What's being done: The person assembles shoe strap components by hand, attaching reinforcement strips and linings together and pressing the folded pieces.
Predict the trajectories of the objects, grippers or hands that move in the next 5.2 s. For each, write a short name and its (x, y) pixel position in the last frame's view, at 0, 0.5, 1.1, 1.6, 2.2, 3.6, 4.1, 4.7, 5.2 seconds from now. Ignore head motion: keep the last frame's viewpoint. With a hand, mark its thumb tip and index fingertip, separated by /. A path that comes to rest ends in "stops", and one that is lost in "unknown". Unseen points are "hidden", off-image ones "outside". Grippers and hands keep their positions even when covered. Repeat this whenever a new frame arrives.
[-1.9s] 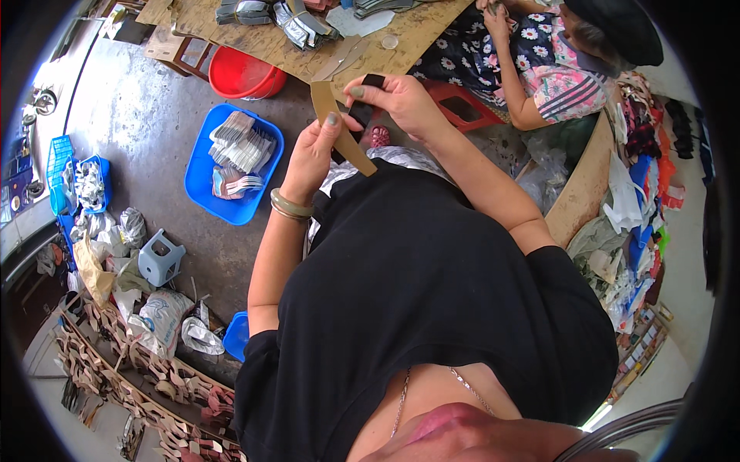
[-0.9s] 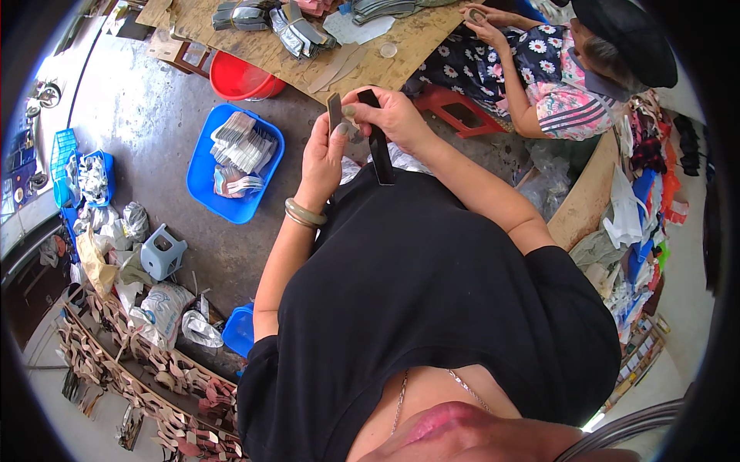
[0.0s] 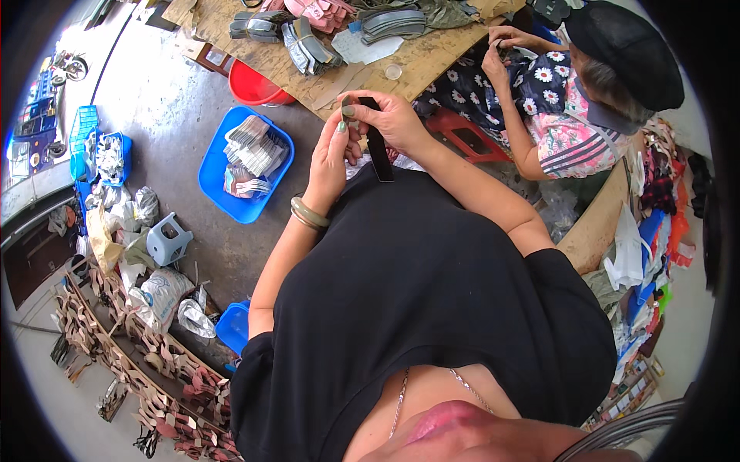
tan strap piece: (345, 115) (325, 109) (307, 106) (314, 98) (309, 92) (306, 91) (292, 116) (304, 120) (303, 109)
dark lining strip with grey side: (378, 143) (347, 143) (324, 143) (331, 138) (334, 135) (355, 130) (351, 146) (358, 144) (351, 138)
dark lining strip with grey side: hidden hidden hidden hidden hidden (335, 94) (321, 112) (336, 115) (330, 118)
left hand: (342, 126)/(350, 108) (318, 117)/(330, 102) (297, 117)/(312, 105) (305, 104)/(313, 98) (310, 98)/(322, 94) (324, 94)/(330, 88) (290, 96)/(301, 89) (324, 122)/(327, 115) (318, 117)/(322, 115)
right hand: (349, 110)/(340, 102) (328, 108)/(319, 96) (304, 106)/(304, 95) (312, 105)/(310, 90) (318, 99)/(311, 89) (355, 91)/(347, 90) (344, 97)/(339, 103) (342, 102)/(337, 105) (330, 98)/(332, 87)

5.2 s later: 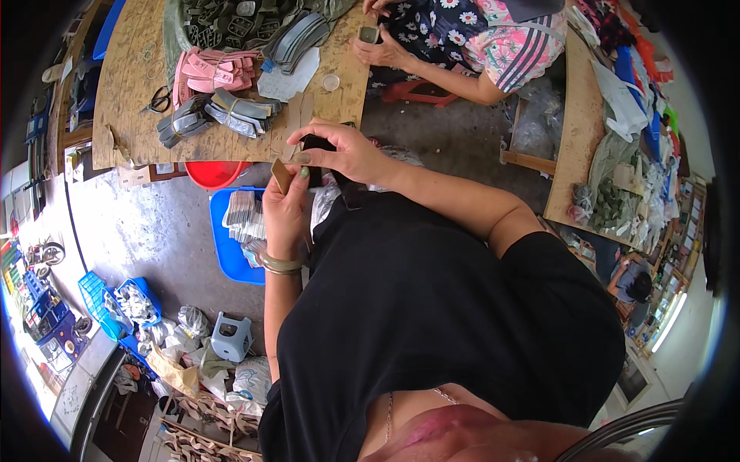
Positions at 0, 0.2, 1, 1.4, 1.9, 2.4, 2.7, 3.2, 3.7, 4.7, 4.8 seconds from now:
tan strap piece: (282, 177) (276, 180) (291, 192) (303, 206) (272, 214) (267, 216) (272, 214) (279, 213) (290, 213) (288, 220) (286, 221)
dark lining strip with grey side: (345, 179) (348, 176) (325, 162) (323, 194) (309, 190) (312, 180) (315, 163) (329, 92) (339, 49) (349, 45) (349, 45)
dark lining strip with grey side: (314, 173) (307, 194) (312, 177) (319, 192) (313, 193) (318, 179) (321, 162) hidden hidden (338, 52) (338, 52)
left hand: (301, 176)/(303, 170) (299, 176)/(300, 170) (312, 184)/(300, 172) (321, 203)/(316, 197) (282, 209)/(291, 207) (272, 210)/(289, 208) (277, 209)/(295, 204) (285, 209)/(302, 205) (299, 207)/(312, 203) (294, 216)/(310, 211) (294, 217)/(308, 212)
right hand: (302, 158)/(295, 144) (299, 163)/(292, 148) (306, 169)/(296, 168) (323, 180)/(320, 178) (326, 170)/(328, 173) (334, 155)/(327, 155) (342, 140)/(335, 141) (358, 49)/(350, 44) (365, 73)/(345, 66) (322, 102)/(315, 89) (316, 106)/(311, 97)

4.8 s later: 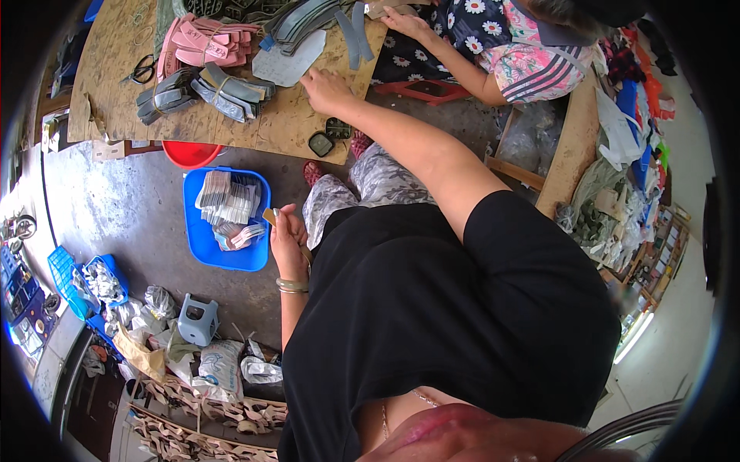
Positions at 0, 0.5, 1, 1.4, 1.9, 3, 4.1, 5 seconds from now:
tan strap piece: (269, 216) (267, 221) (267, 222) (274, 202) (298, 157) (312, 142) (307, 156) (317, 182)
beige square buckle: (346, 96) (346, 96) (343, 96) (341, 89) (344, 124) (353, 118) (341, 111) (339, 86)
left hand: (278, 213)/(294, 209) (274, 218)/(291, 213) (278, 217)/(290, 214) (290, 196)/(298, 188) (323, 152)/(326, 123) (322, 139)/(346, 133) (344, 152)/(330, 130) (279, 155)/(343, 154)
right hand: (312, 92)/(308, 82) (287, 109)/(286, 102) (343, 103)/(350, 101) (336, 99)/(349, 76) (344, 144)/(357, 103) (356, 136)/(364, 97) (368, 149)/(338, 88) (329, 91)/(327, 76)

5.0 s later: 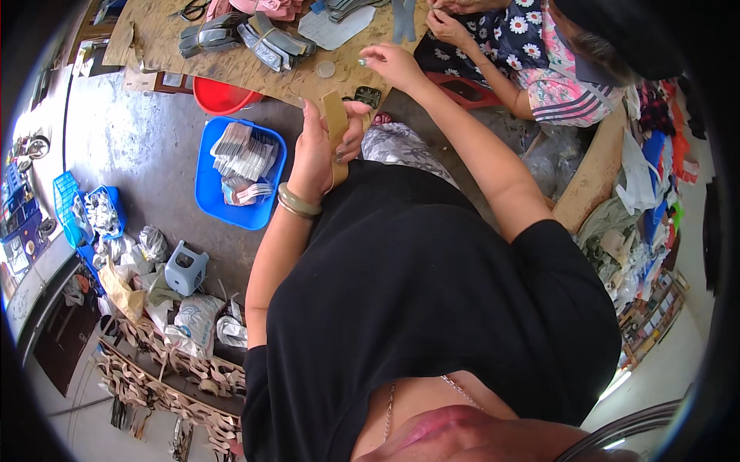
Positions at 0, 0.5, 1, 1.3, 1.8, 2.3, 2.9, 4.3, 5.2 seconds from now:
tan strap piece: (336, 129) (376, 93) (369, 104) (385, 131) (362, 112) (364, 105) hidden hidden (346, 90)
left hand: (307, 95)/(367, 109) (342, 110)/(368, 115) (343, 109)/(350, 105) (333, 97)/(349, 100) (341, 84)/(350, 81) (340, 91)/(347, 83) (326, 131)/(335, 122) (325, 149)/(335, 142) (317, 112)/(326, 100)
right hand: (367, 61)/(368, 47) (395, 58)/(383, 58) (400, 92)/(400, 63) (362, 115)/(351, 97) (355, 91)/(345, 92) (351, 83)/(347, 93) (344, 67)/(350, 65) (344, 68)/(348, 66) (335, 66)/(338, 66)

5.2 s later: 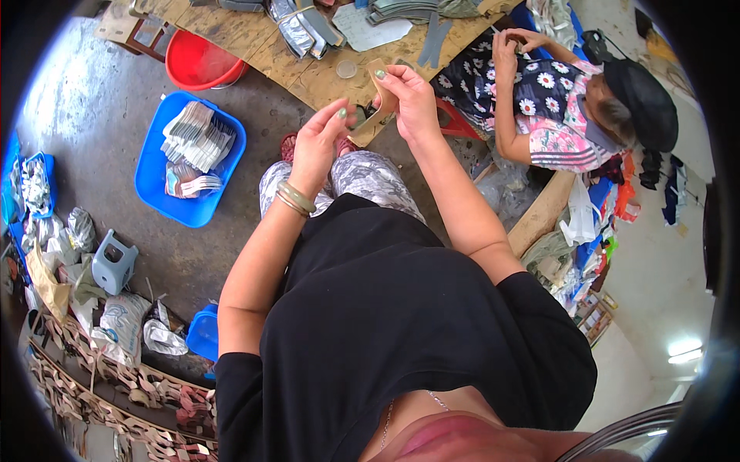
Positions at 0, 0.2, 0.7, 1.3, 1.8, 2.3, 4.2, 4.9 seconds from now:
tan strap piece: (383, 102) (394, 101) (430, 120) (436, 86) (412, 71) (439, 76) (398, 83) (399, 87)
left hand: (341, 116)/(349, 104) (377, 103)/(379, 84) (418, 120)/(422, 100) (415, 94)/(420, 78) (390, 87)/(396, 66) (418, 96)/(429, 77) (389, 98)/(398, 85) (381, 96)/(390, 85)
right hand: (383, 73)/(382, 73) (398, 83)/(395, 77) (437, 114)/(433, 102) (441, 90)/(449, 81) (424, 90)/(429, 82) (453, 95)/(448, 82) (425, 87)/(419, 79) (417, 80)/(409, 72)

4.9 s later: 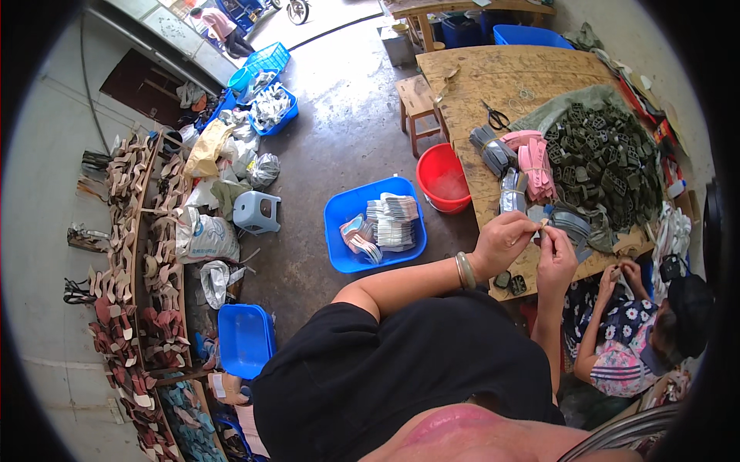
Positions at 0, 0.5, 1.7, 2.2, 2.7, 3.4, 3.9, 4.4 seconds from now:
tan strap piece: (538, 232) (538, 220) (534, 234) (533, 234) (531, 238) (524, 260) stops
right hand: (546, 234)/(545, 229) (544, 228)/(545, 222) (542, 234)/(541, 230) (541, 235)/(538, 230) (540, 239)/(538, 233) (542, 245)/(541, 239) stops

